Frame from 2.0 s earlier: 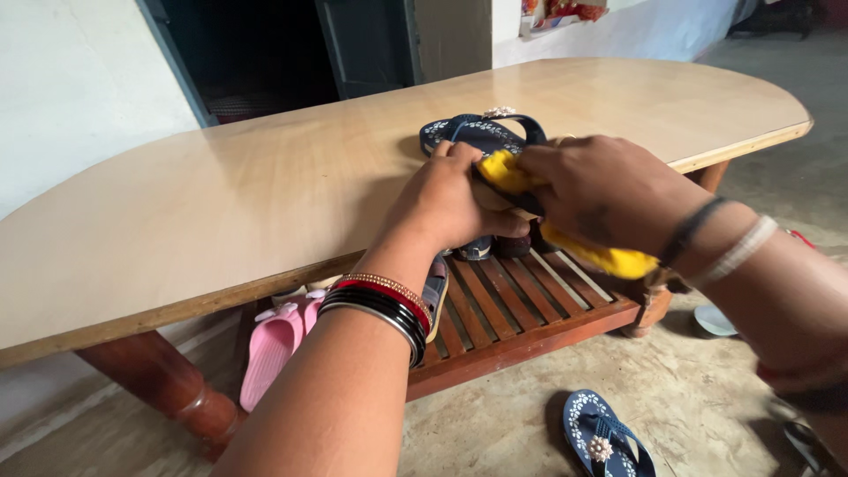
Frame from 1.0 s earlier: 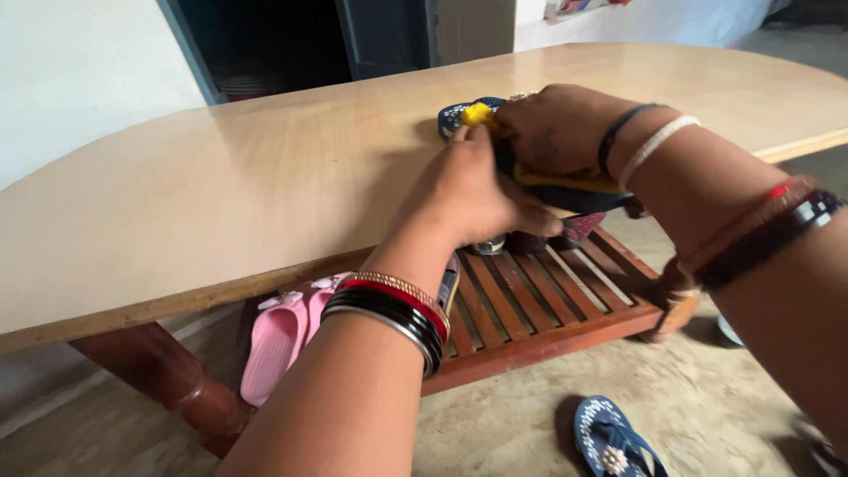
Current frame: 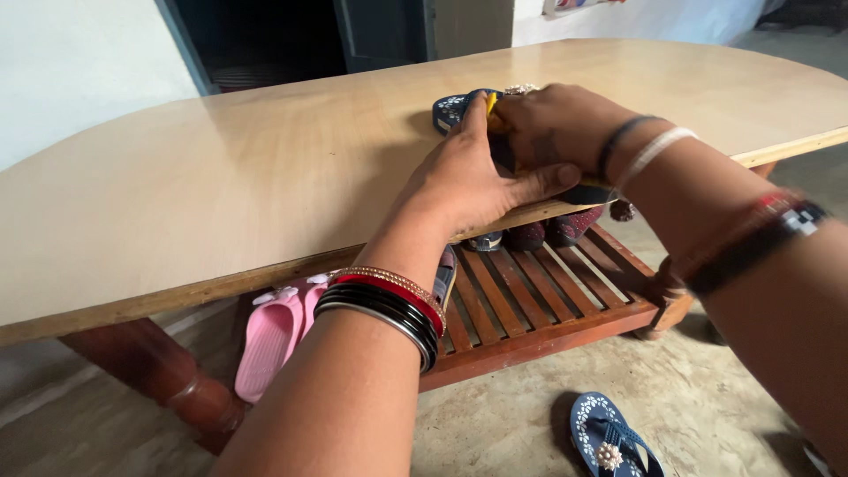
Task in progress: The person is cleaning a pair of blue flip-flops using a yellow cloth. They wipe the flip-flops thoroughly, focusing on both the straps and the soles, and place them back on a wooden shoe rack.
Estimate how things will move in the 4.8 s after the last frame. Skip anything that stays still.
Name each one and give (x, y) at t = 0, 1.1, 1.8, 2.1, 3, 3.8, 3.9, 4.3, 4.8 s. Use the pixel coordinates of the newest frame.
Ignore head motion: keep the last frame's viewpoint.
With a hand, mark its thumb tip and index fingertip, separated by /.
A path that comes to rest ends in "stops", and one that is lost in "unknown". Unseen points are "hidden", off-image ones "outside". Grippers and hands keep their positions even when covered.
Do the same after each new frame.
blue floral flip-flop: (506, 146) (530, 132) (530, 135) (532, 140) (514, 96) (633, 53) (525, 123) (570, 98) (520, 103)
yellow cloth: (496, 117) (729, 88) (589, 76) (606, 97) (620, 116) (494, 67) (537, 79) (683, 51) (623, 99)
left hand: (577, 194)/(480, 91) (525, 139)/(466, 42) (531, 99)/(503, 91) (546, 145)/(470, 161) (461, 141)/(462, 110) (505, 134)/(489, 109) (507, 137)/(489, 110) (525, 139)/(490, 101) (511, 123)/(448, 100)
right hand: (511, 152)/(505, 131) (739, 81)/(728, 35) (585, 74)/(609, 69) (608, 69)/(607, 83) (628, 101)/(634, 82) (512, 78)/(506, 38) (551, 61)/(544, 14) (695, 40)/(708, 10) (596, 148)/(629, 78)

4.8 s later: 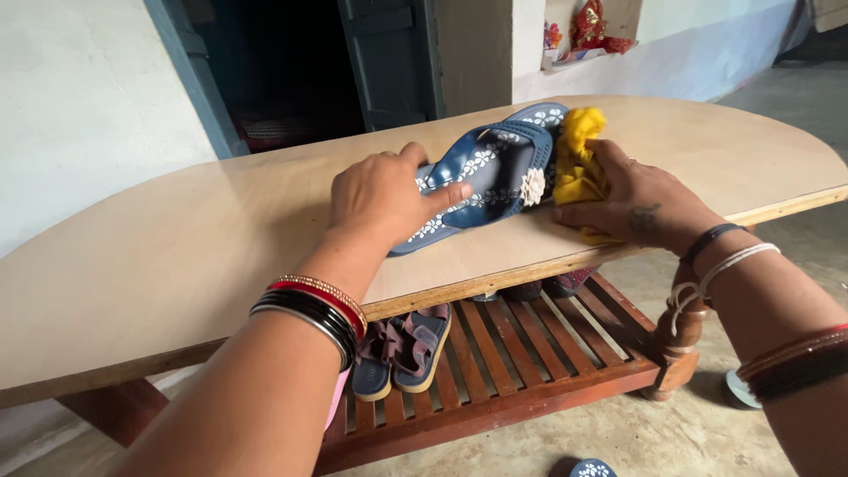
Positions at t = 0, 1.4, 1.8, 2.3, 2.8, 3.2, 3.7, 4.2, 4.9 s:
blue floral flip-flop: (480, 179) (460, 199) (478, 176) (459, 177) (468, 184) (479, 177) (468, 178) (479, 170) (480, 187)
yellow cloth: (580, 172) (480, 167) (572, 123) (502, 162) (506, 129) (560, 133) (518, 172) (602, 123) (558, 131)
left hand: (469, 198)/(419, 175) (447, 186)/(459, 188) (451, 189)/(462, 187) (461, 188)/(457, 179) (452, 196)/(460, 175) (450, 194)/(458, 175) (450, 189)/(460, 174) (450, 215)/(460, 172) (468, 234)/(449, 181)
right hand: (555, 217)/(588, 153) (479, 188)/(479, 151) (573, 133)/(583, 109) (508, 169)/(502, 145) (510, 157)/(508, 124) (560, 126)/(569, 91) (508, 186)/(495, 161) (612, 107)/(633, 89) (552, 137)/(550, 103)

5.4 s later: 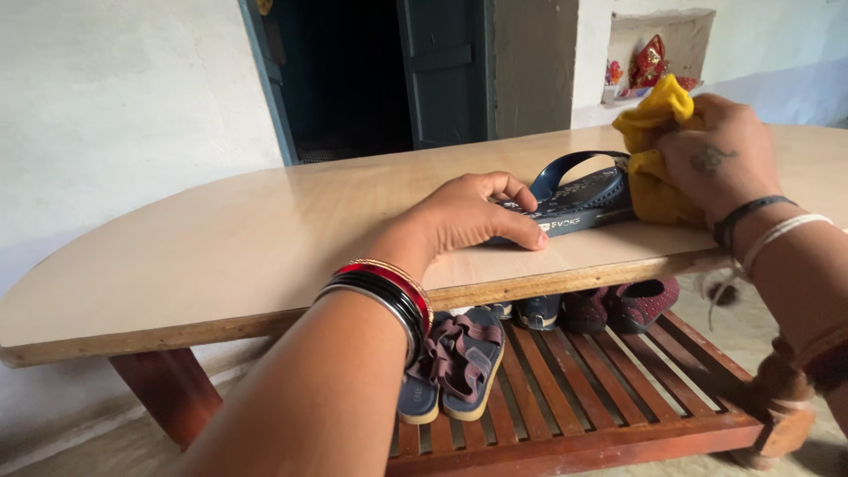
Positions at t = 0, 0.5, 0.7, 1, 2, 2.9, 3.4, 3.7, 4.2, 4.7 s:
blue floral flip-flop: (576, 201) (575, 205) (588, 208) (595, 213) (586, 217) (677, 187) (584, 184) (535, 182) (613, 86) (556, 99)
yellow cloth: (657, 146) (630, 178) (683, 177) (643, 172) (628, 171) (523, 186) (544, 192) (611, 162) (644, 156) (587, 176)
left hand: (539, 244)/(534, 212) (536, 245)/(532, 216) (535, 250)/(534, 219) (541, 253)/(541, 224) (543, 248)/(538, 221) (535, 242)/(524, 193) (549, 233)/(495, 148) (537, 225)/(506, 155) (538, 216)/(523, 110) (506, 184)/(479, 162)
right hand: (648, 141)/(658, 127) (628, 174)/(657, 203) (689, 134)/(688, 136) (657, 144)/(642, 145) (628, 170)/(651, 158) (518, 172)/(537, 156) (549, 151)/(548, 166) (672, 109)/(617, 109) (609, 119)/(627, 110) (541, 152)/(568, 171)

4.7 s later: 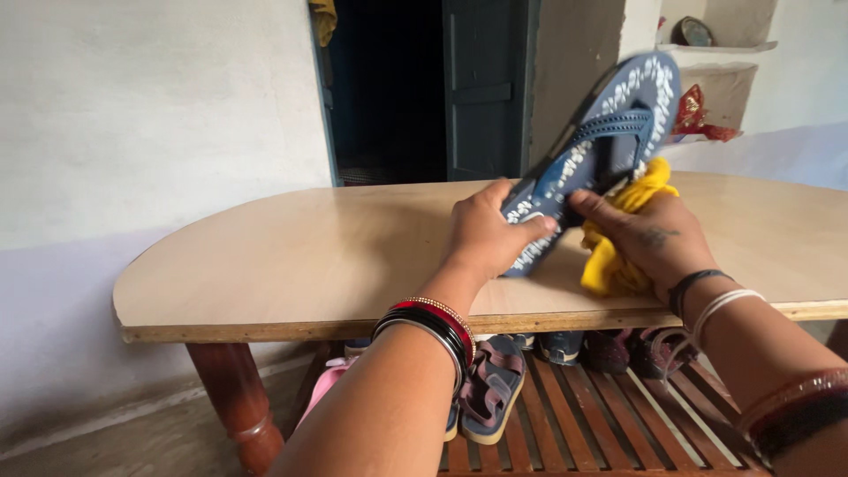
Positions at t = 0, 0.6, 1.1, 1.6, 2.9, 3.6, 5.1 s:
blue floral flip-flop: (599, 156) (571, 199) (545, 169) (563, 160) outside (650, 462) (629, 419)
yellow cloth: (623, 225) (606, 174) (564, 223) (554, 230) outside outside outside
left hand: (548, 225)/(524, 204) (580, 202)/(571, 194) (548, 179)/(535, 176) (539, 172)/(537, 170) outside outside/(611, 470) outside
right hand: (582, 201)/(604, 219) (607, 210)/(601, 187) (570, 247)/(564, 237) (556, 263)/(549, 238) outside outside outside

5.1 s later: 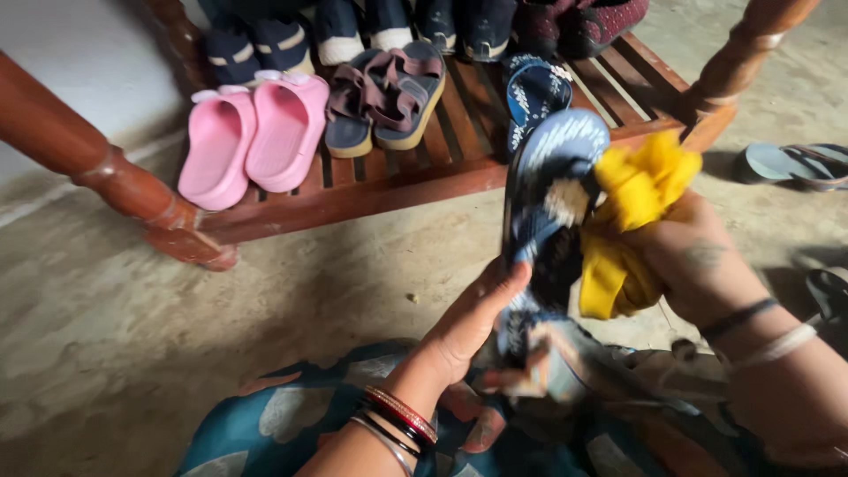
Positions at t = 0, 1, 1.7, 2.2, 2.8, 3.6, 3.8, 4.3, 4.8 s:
blue floral flip-flop: (546, 232) (515, 150) (460, 157) (499, 159) (503, 159) (581, 122) (752, 88) (804, 172) (755, 114)
yellow cloth: (632, 212) (516, 200) (445, 248) (495, 223) (512, 218) (640, 192) outside outside outside
left hand: (527, 259)/(536, 249) (467, 219)/(483, 192) (439, 216)/(466, 197) (459, 217)/(487, 194) (466, 219)/(483, 180) (604, 155)/(577, 113) (834, 178)/(762, 102) outside outside/(798, 150)
right hand: (606, 228)/(607, 194) (496, 248)/(494, 215) (451, 299)/(462, 252) (479, 253)/(478, 217) (493, 250)/(490, 214) (645, 218)/(630, 171) outside/(834, 109) outside outside

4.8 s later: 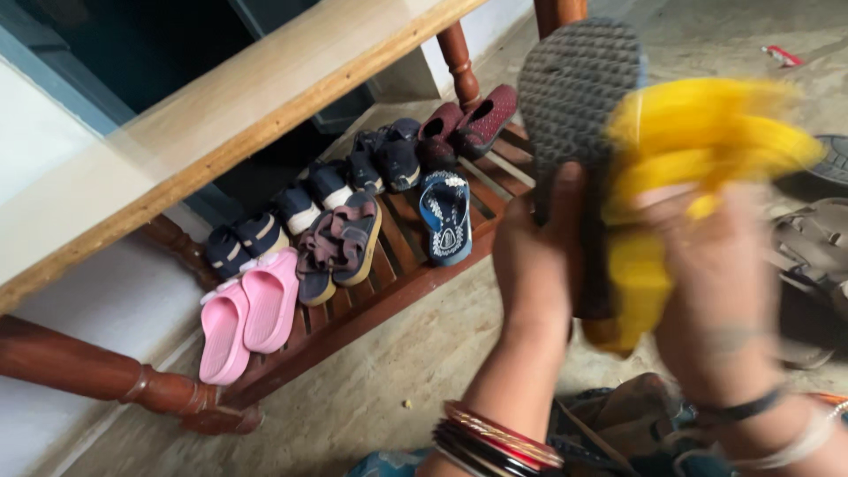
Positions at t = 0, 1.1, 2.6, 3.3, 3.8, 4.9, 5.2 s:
blue floral flip-flop: (580, 159) (596, 173) (486, 185) (508, 148) (613, 192) (477, 278) (495, 275)
yellow cloth: (682, 172) (661, 173) (586, 218) (584, 217) (699, 207) (607, 167) (637, 135)
left hand: (572, 174)/(564, 196) (671, 262)/(623, 189) (476, 228)/(478, 214) (487, 195)/(450, 177) (560, 254)/(539, 213) (502, 216)/(547, 209) (519, 245)/(556, 184)
right hand: (700, 169)/(695, 149) (632, 208)/(613, 181) (613, 206)/(594, 190) (553, 261)/(557, 218) (657, 168)/(641, 141) (607, 195)/(593, 183) (610, 176)/(592, 129)

